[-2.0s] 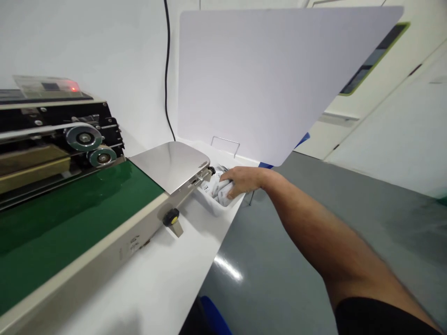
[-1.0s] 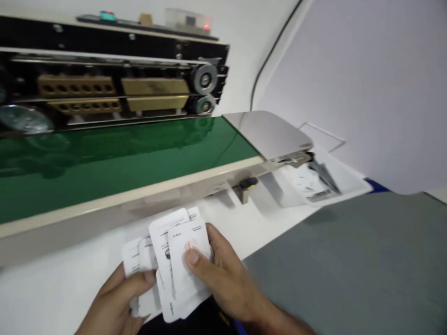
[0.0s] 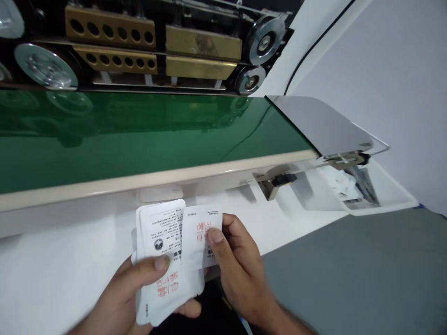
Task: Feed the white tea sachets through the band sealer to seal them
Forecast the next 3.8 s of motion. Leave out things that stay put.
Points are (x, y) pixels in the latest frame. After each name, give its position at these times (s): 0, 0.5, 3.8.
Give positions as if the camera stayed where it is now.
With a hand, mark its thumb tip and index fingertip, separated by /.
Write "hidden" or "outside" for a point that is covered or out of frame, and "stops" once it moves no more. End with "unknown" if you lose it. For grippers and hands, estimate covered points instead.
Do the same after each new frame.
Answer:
white tea sachet: (203, 236) (215, 264) (230, 67)
left hand: (172, 252)/(181, 225) (180, 259)/(170, 238) (172, 242)/(190, 244)
right hand: (211, 230)/(205, 223) (215, 254)/(210, 229) (216, 239)/(215, 223)

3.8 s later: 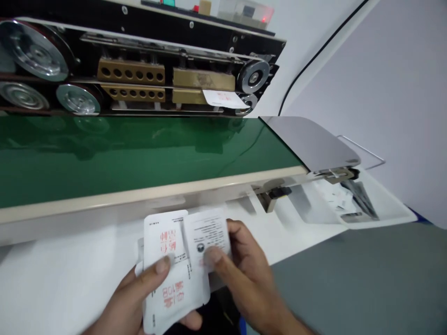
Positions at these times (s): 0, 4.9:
white tea sachet: (208, 242) (108, 106)
right hand: (215, 249)/(214, 233) (324, 119)/(329, 106)

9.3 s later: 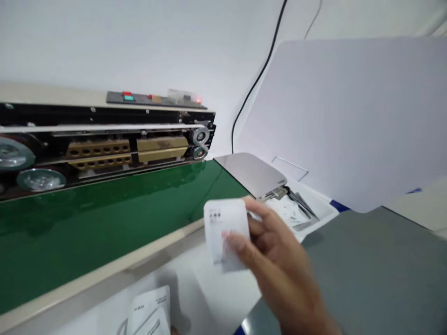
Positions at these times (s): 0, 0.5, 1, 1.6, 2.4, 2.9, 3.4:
white tea sachet: (227, 234) (221, 149) (188, 167) stops
white tea sachet: hidden hidden outside (165, 306) (202, 271) (225, 149) (195, 161)
right hand: (229, 228)/(234, 203) (218, 146)/(217, 146) (180, 291)/(185, 257) (184, 304)/(188, 305) (207, 278)/(201, 252) (229, 152)/(228, 144) (204, 188)/(211, 169)

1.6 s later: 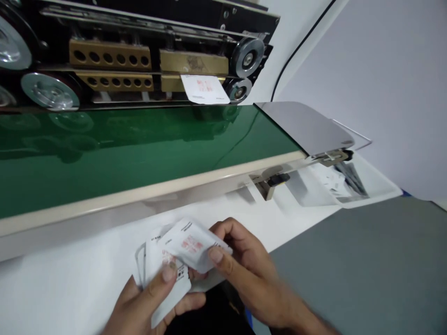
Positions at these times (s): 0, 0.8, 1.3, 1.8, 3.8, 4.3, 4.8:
stack of white tea sachets: (159, 270) hidden hidden (161, 260) hidden hidden hidden
white tea sachet: (193, 245) (245, 223) (288, 83) (254, 80) stops
white tea sachet: hidden hidden hidden (178, 255) (208, 227) (294, 83) (248, 84)
right hand: (212, 247)/(215, 248) (249, 231)/(237, 204) (295, 87)/(294, 75) (260, 126)/(276, 98) (217, 233)/(217, 211) (298, 80)/(300, 69) (264, 89)/(277, 72)

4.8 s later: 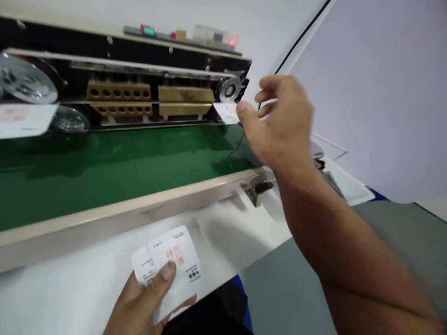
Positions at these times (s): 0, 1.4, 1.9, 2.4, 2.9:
white tea sachet: hidden (185, 245) (263, 110) (227, 109) (227, 109)
white tea sachet: hidden hidden hidden (167, 271) (177, 261)
right hand: (239, 117)/(248, 105) (193, 258)/(198, 228) (271, 110)/(277, 98) (244, 110)/(250, 105) (189, 259)/(183, 258)

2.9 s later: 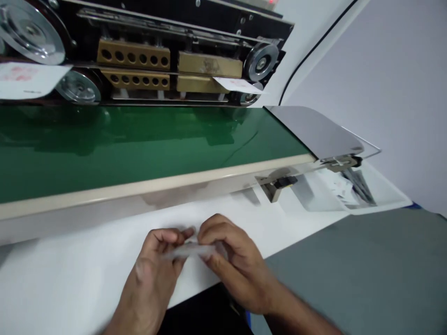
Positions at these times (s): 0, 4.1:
white tea sachet: (191, 250) outside
left hand: (140, 238)/(173, 238) outside

